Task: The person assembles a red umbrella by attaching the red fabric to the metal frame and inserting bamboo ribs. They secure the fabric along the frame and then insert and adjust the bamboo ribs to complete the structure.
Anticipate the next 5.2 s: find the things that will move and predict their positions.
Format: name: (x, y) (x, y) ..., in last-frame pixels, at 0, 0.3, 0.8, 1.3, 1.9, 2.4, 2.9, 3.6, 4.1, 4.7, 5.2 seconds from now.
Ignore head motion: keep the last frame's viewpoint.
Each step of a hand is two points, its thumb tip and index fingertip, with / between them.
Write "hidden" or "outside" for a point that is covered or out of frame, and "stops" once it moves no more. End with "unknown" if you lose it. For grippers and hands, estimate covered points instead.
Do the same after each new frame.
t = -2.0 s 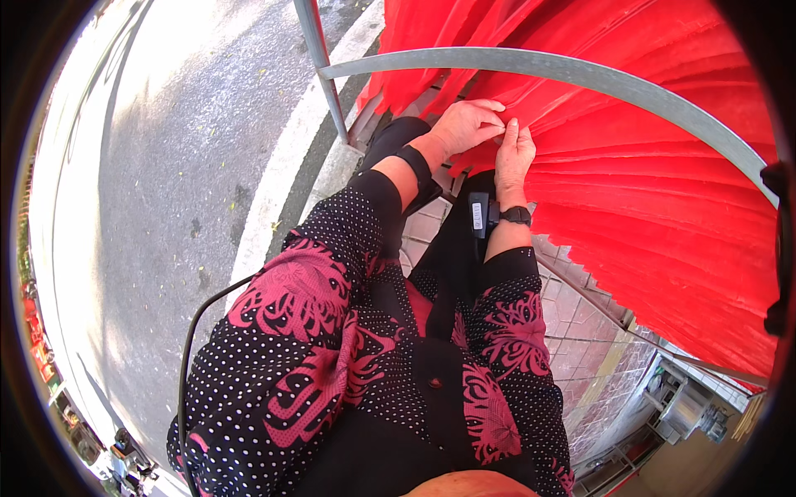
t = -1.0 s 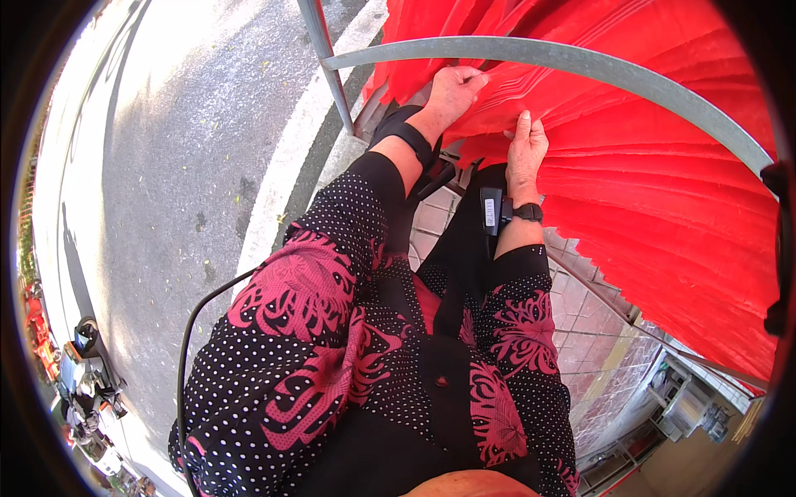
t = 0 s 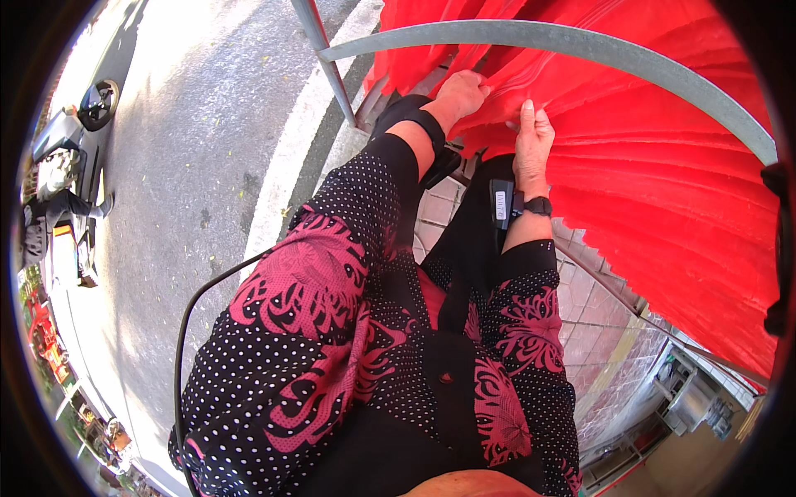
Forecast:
red pleated fabric: (622, 143) (622, 146) (624, 151) (631, 150) (633, 71) (628, 60) (617, 62) (610, 65) (603, 63) (601, 116) (587, 136)
left hand: (490, 89)/(481, 87) (480, 76)/(475, 76) (473, 66)/(469, 63) (474, 47)/(466, 39) (473, 63)/(470, 62) (468, 63)/(466, 66) (478, 59)/(474, 61) (472, 43)/(474, 49) (491, 68)/(491, 72) (495, 82)/(500, 74) (453, 46)/(458, 48)
right hand: (528, 102)/(518, 112) (547, 108)/(536, 108) (547, 109)/(534, 110) (541, 106)/(526, 115) (481, 82)/(493, 71) (510, 44)/(521, 63) (524, 64)/(523, 73) (512, 72)/(505, 77) (502, 79)/(499, 78) (493, 88)/(500, 104) (495, 90)/(495, 106)

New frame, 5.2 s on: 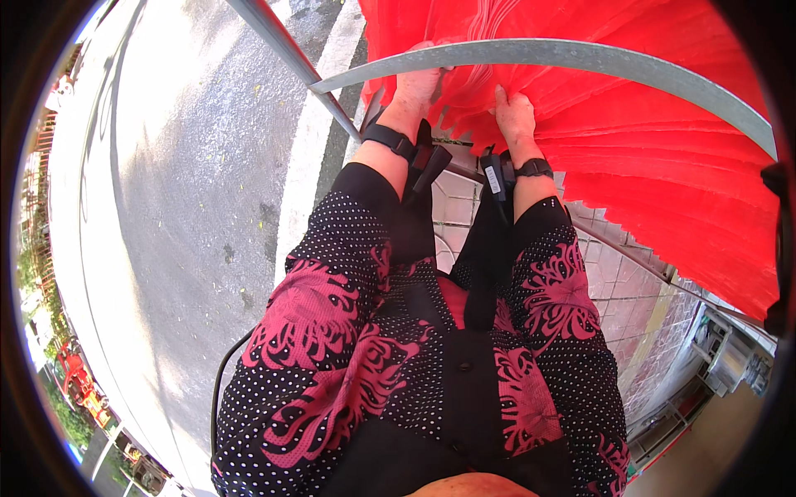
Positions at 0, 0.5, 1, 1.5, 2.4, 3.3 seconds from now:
red pleated fabric: (597, 124) (587, 125) (585, 122) (595, 124) (596, 90) hidden
left hand: (446, 51)/(451, 52) (478, 76)/(461, 74) (451, 63)/(437, 64) (457, 72)/(451, 69) (438, 61)/(439, 67) outside
right hand: (496, 86)/(499, 102) (487, 89)/(492, 104) (492, 87)/(497, 101) (490, 94)/(498, 105) (481, 102)/(486, 104) (503, 158)/(503, 151)

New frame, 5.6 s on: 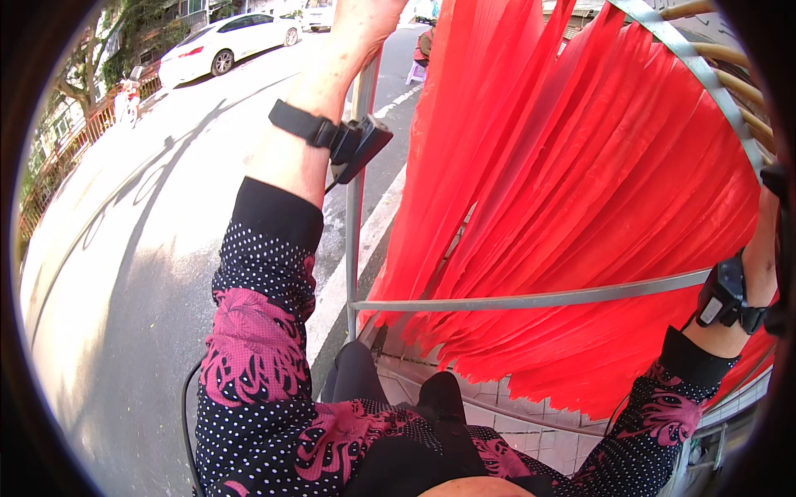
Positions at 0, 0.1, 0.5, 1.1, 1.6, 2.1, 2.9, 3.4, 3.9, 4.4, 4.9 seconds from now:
left hand: outside outside (453, 6)/(430, 10) (473, 14)/(448, 15) unknown

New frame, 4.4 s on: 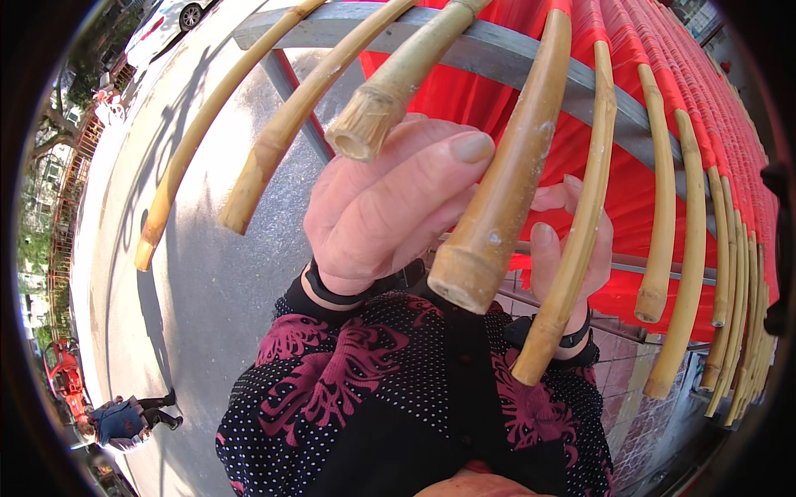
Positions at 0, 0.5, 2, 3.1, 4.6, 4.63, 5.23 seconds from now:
red pleated fabric: (572, 155) (572, 155) (576, 203) (576, 155) (546, 190) (546, 189) (569, 142)
left hand: (482, 204)/(475, 144) (508, 124)/(496, 87) (570, 136)/(555, 133) (545, 174)/(544, 167) (495, 114)/(492, 115) (495, 113)/(491, 113) (518, 144)/(527, 124)
right hand: (530, 226)/(563, 182) (582, 169)/(607, 145) (592, 156)/(615, 148) (564, 145)/(568, 139) (554, 173)/(574, 162) (559, 171)/(581, 161) (547, 146)/(558, 151)

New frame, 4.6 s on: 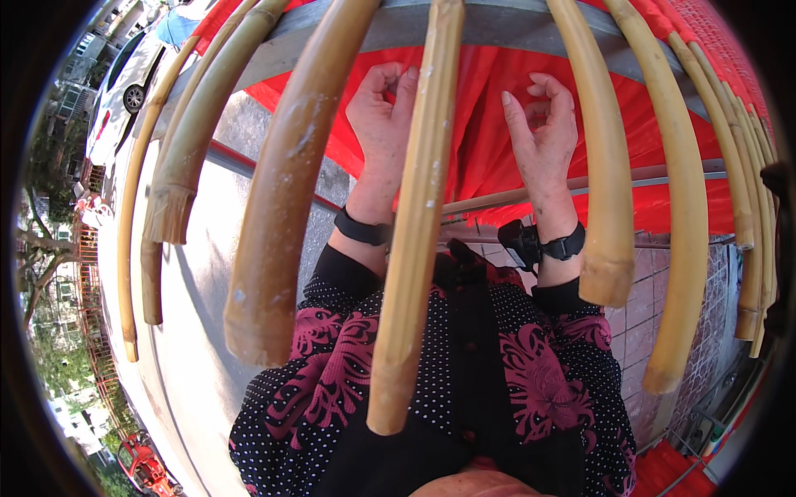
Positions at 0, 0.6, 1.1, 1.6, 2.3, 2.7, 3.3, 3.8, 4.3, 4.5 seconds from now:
red pleated fabric: (479, 124) (493, 72) (496, 95) (485, 103) (503, 62) (448, 102) (490, 65) (553, 96) (483, 106) (480, 106)
left hand: (413, 71)/(412, 72) (453, 89)/(451, 67) (408, 73)/(421, 51) (458, 102)/(447, 85) (470, 98)/(467, 88) (435, 82)/(435, 79) (485, 102)/(485, 87) (448, 51)/(463, 33) (447, 49)/(443, 23) (446, 52)/(448, 28)
right hand: (503, 99)/(523, 80) (485, 79)/(501, 79) (507, 79)/(514, 93) (499, 83)/(507, 89) (497, 84)/(500, 92) (499, 95)/(498, 87) (498, 84)/(499, 87) (487, 101)/(492, 94) (507, 91)/(511, 93) (503, 90)/(507, 90)

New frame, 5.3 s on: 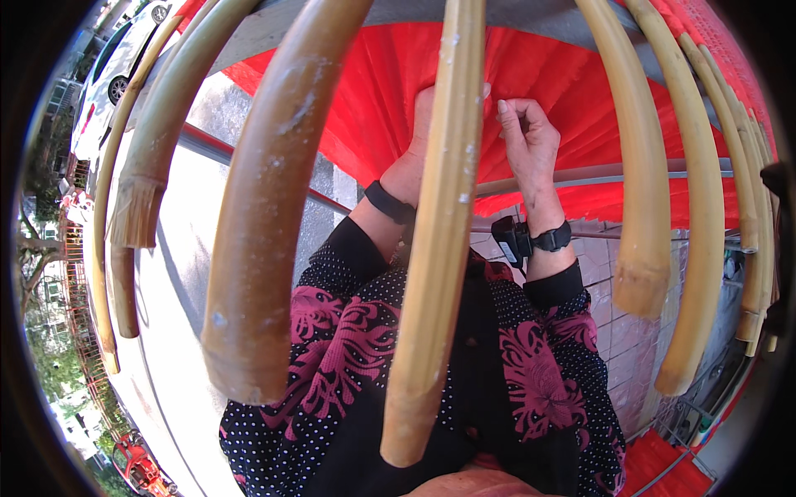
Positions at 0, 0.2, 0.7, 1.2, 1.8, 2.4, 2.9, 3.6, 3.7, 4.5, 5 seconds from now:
red pleated fabric: (504, 75) (515, 62) (483, 110) (459, 115) (530, 99) (481, 114) (479, 115) (491, 110) (490, 108) (504, 109) (473, 117)
left hand: (479, 87)/(483, 89) (481, 93)/(489, 92) (471, 84)/(479, 86) (439, 80)/(447, 80) (462, 76)/(461, 72) (454, 79)/(440, 73) (448, 78)/(445, 76) (480, 52)/(465, 49) (485, 49)/(464, 43) (481, 55)/(474, 51) (461, 95)/(448, 103)
right hand: (499, 106)/(501, 103) (498, 103)/(496, 92) (516, 107)/(502, 106) (502, 116)/(503, 105) (499, 108)/(489, 107) (510, 92)/(505, 93) (509, 95)/(505, 107) (513, 57)/(508, 52) (513, 58)/(507, 55) (507, 65)/(506, 71) (494, 102)/(501, 110)

